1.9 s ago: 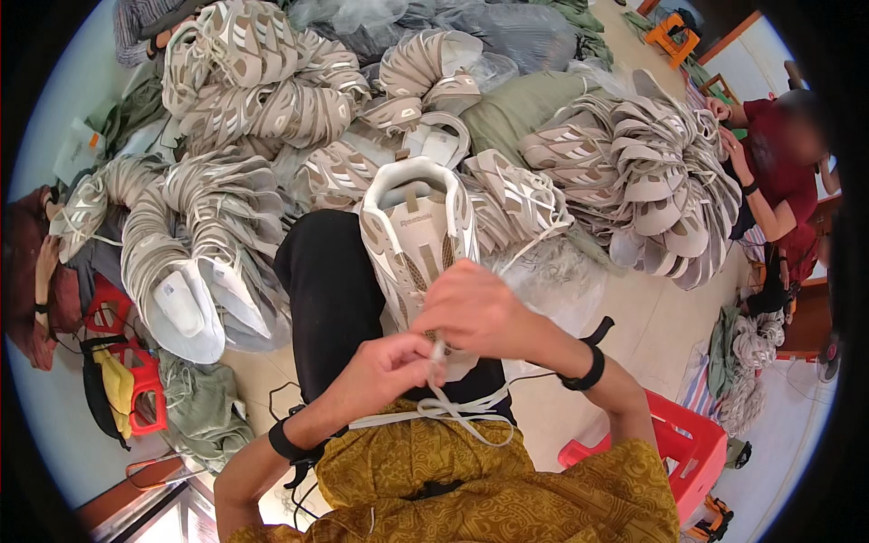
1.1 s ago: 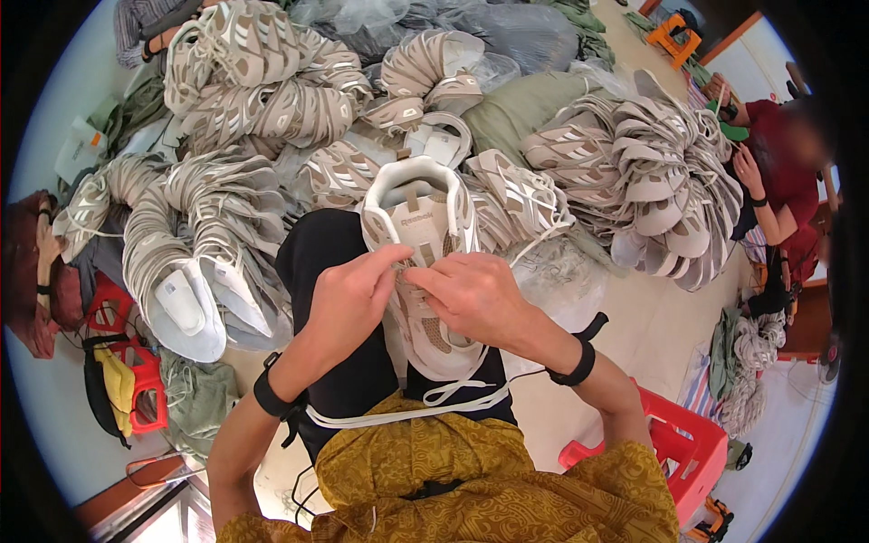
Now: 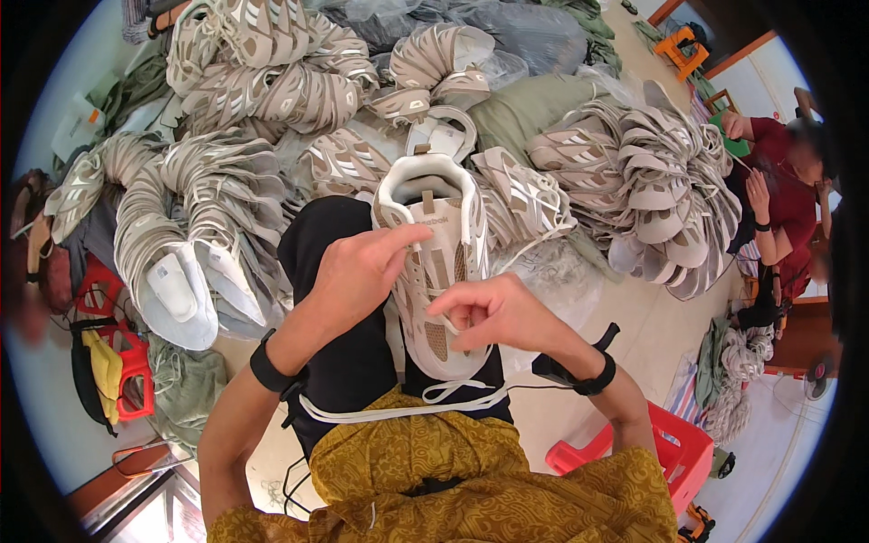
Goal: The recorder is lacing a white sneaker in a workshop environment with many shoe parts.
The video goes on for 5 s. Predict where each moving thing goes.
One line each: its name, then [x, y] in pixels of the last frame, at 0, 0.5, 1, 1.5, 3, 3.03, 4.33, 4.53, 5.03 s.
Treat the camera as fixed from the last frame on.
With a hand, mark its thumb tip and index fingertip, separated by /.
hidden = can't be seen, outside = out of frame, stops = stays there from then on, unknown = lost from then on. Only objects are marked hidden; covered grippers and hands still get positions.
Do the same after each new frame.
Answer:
white shoelace: [441, 319] [439, 297] [443, 290] [456, 300] [445, 302] [449, 305] [470, 294] [470, 301] [440, 258]
left hand: [399, 252]/[419, 233] [423, 309]/[424, 298] [472, 420]/[470, 384] [396, 339]/[415, 317] [408, 464]/[431, 455] [414, 507]/[437, 499] [427, 324]/[448, 290] [440, 314]/[450, 294] [398, 229]/[400, 239]
right hand: [459, 344]/[433, 315] [450, 333]/[446, 326] [418, 331]/[401, 315] [440, 415]/[436, 417] [466, 457]/[449, 441] [465, 436]/[447, 414] [481, 315]/[481, 259] [492, 316]/[474, 252] [570, 195]/[534, 125]

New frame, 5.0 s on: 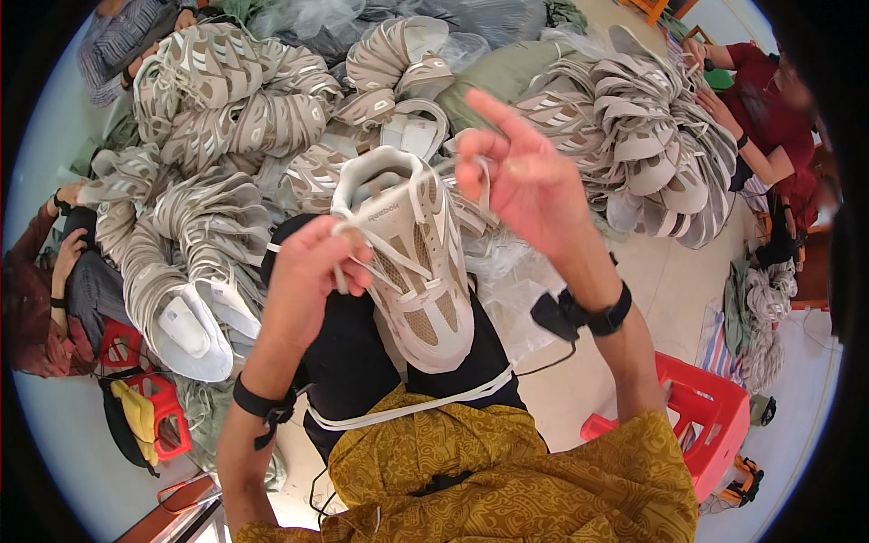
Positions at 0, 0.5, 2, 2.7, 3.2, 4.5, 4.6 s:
white and beige sneaker upper: [405, 258] [405, 258] [405, 258] [405, 258] [408, 261] [395, 228] [394, 228]
white shoelace: [394, 258] [364, 261] [394, 281] [404, 295] [277, 291] [555, 253] [555, 253]
left hand: [351, 237]/[358, 246] [268, 169]/[284, 167] [147, 185]/[152, 189] [172, 232]/[159, 225] [397, 283]/[405, 261] [361, 254]/[375, 240] [359, 254]/[373, 239]
right hand: [515, 163]/[467, 99] [481, 228]/[455, 169] [492, 174]/[472, 134] [628, 82]/[623, 62] [576, 119]/[570, 91] [442, 258]/[442, 214] [439, 260]/[440, 214]

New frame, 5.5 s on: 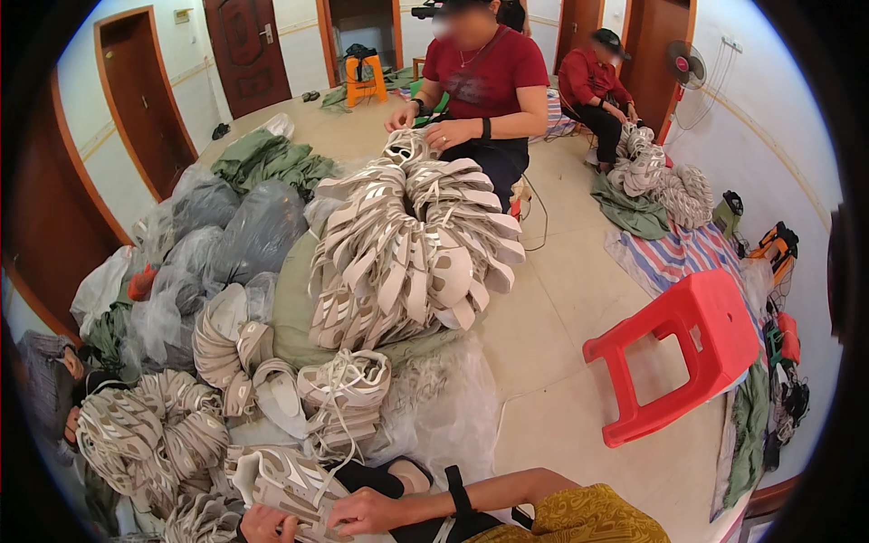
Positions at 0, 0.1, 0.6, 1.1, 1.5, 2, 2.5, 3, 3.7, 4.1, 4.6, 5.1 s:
white and beige sneaker upper: [292, 494] [295, 495] [302, 500] [240, 446] [293, 415] [279, 419] [318, 399] [322, 409] [252, 413] [250, 428] [236, 439] [230, 446]
white shoelace: [316, 500] [316, 500] [316, 500] [225, 459] [272, 407] [274, 409] [299, 394] [338, 404] [213, 414] [214, 431] [209, 450] [215, 452]
left hand: [293, 517]/[287, 516] [292, 522]/[285, 519] [283, 533]/[270, 520] [209, 469]/[195, 462] [280, 429]/[257, 426] [278, 417]/[263, 418] [357, 433]/[342, 430] [358, 446]/[338, 444] [250, 457]/[255, 455] [258, 477]/[264, 473] [259, 491]/[258, 474] [261, 500]/[260, 487]
right hand: [345, 532]/[335, 524] [344, 530]/[332, 522] [352, 518]/[339, 510] [356, 540]/[341, 534] [371, 538]/[357, 527] [361, 521]/[342, 503] [372, 413]/[360, 385] [373, 423]/[359, 394] [361, 529]/[344, 523] [364, 528]/[350, 528] [370, 518]/[357, 516] [367, 514]/[356, 511]

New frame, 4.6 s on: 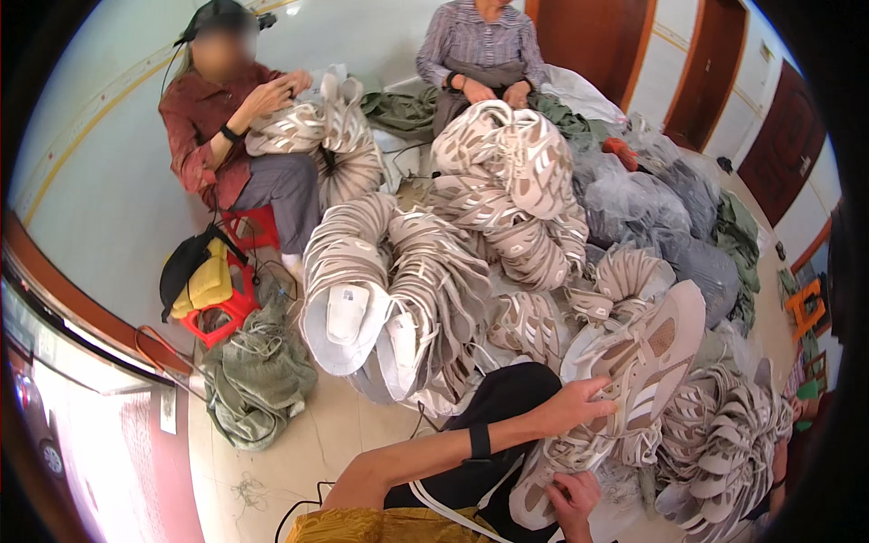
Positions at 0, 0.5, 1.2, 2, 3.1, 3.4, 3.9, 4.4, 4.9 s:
white and beige sneaker upper: [635, 364] [627, 360] [650, 404] [589, 449] [578, 440] stops
white shoelace: [631, 339] [623, 341] [655, 404] [559, 468] [544, 442] [548, 440] stops
left hand: [612, 407]/[615, 396] [603, 409]/[604, 399] [583, 427]/[614, 416] [562, 436]/[573, 439] [545, 487]/[567, 476] [541, 477]/[566, 465] [556, 481]/[563, 474] [557, 474]/[562, 467] [543, 466]/[552, 465]
right hand: [549, 487]/[556, 480] [557, 487]/[565, 480] [536, 487]/[542, 477] [577, 483]/[584, 473] [567, 469]/[582, 435] [594, 474]/[606, 442] [611, 456]/[626, 431] [598, 451]/[620, 420] [594, 450]/[618, 415]

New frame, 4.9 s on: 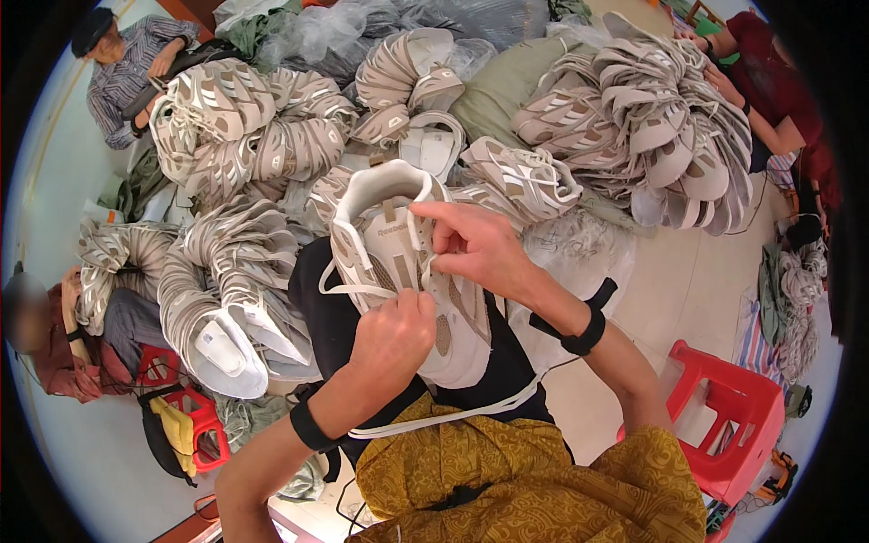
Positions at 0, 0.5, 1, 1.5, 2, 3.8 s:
white shoelace: [380, 292] [422, 285] [438, 316] [409, 299] [429, 308] [407, 295]
left hand: [414, 321]/[416, 315] [418, 312]/[416, 310] [424, 323]/[422, 319] [444, 317]/[440, 305] [426, 322]/[426, 300] [404, 313]/[405, 284]
right hand: [442, 261]/[416, 209] [428, 260]/[402, 202] [460, 313]/[442, 277] [454, 313]/[421, 278] [461, 310]/[428, 269] [433, 324]/[414, 310]

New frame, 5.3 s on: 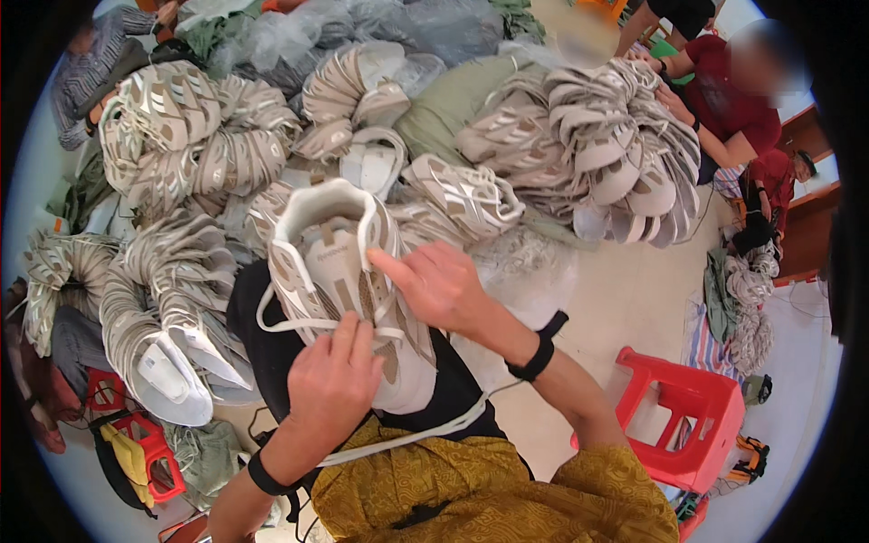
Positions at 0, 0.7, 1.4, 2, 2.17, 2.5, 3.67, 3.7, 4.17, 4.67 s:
white shoelace: [360, 327] [352, 321] [363, 322] [371, 337] [368, 342] [377, 345] [351, 320] [351, 320] [379, 340] [371, 336]
left hand: [371, 365]/[366, 329] [369, 356]/[365, 332] [388, 355]/[384, 331] [367, 390]/[363, 360] [377, 382]/[380, 349] [385, 374]/[391, 343] [388, 395]/[396, 365] [388, 393]/[396, 366] stops
right hand: [406, 281]/[376, 246] [400, 259]/[390, 216] [366, 214]/[352, 200] [415, 173]/[396, 143] [448, 287]/[437, 262] [420, 359]/[410, 340] [395, 334]/[355, 318] [397, 330]/[357, 316] [434, 349]/[418, 335] [423, 360]/[406, 341]

